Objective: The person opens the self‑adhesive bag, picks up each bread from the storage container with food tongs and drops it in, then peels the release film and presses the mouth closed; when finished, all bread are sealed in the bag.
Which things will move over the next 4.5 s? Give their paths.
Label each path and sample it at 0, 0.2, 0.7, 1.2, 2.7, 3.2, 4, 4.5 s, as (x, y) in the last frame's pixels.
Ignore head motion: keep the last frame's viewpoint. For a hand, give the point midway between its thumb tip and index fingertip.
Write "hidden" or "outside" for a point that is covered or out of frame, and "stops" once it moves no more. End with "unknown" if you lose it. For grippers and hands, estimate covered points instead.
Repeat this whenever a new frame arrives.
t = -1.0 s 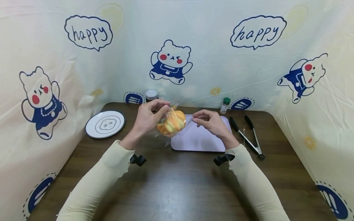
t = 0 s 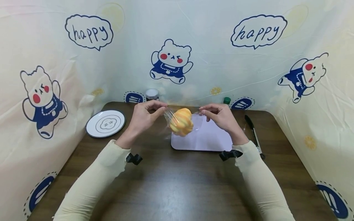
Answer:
clear plastic bag of bread: (181, 123) (183, 124) (185, 126) (185, 126) (190, 122) (193, 126) (196, 124) (198, 121)
left hand: (160, 108) (159, 106) (159, 108) (159, 110) (163, 112) (177, 113) (179, 120) (175, 119)
right hand: (196, 111) (199, 109) (202, 107) (202, 108) (202, 112) (197, 112) (200, 109) (207, 103)

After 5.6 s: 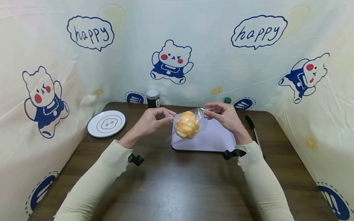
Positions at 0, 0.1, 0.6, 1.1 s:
clear plastic bag of bread: (188, 125) (185, 127) (164, 134) (153, 134)
left hand: (167, 119) (165, 119) (151, 115) (139, 116)

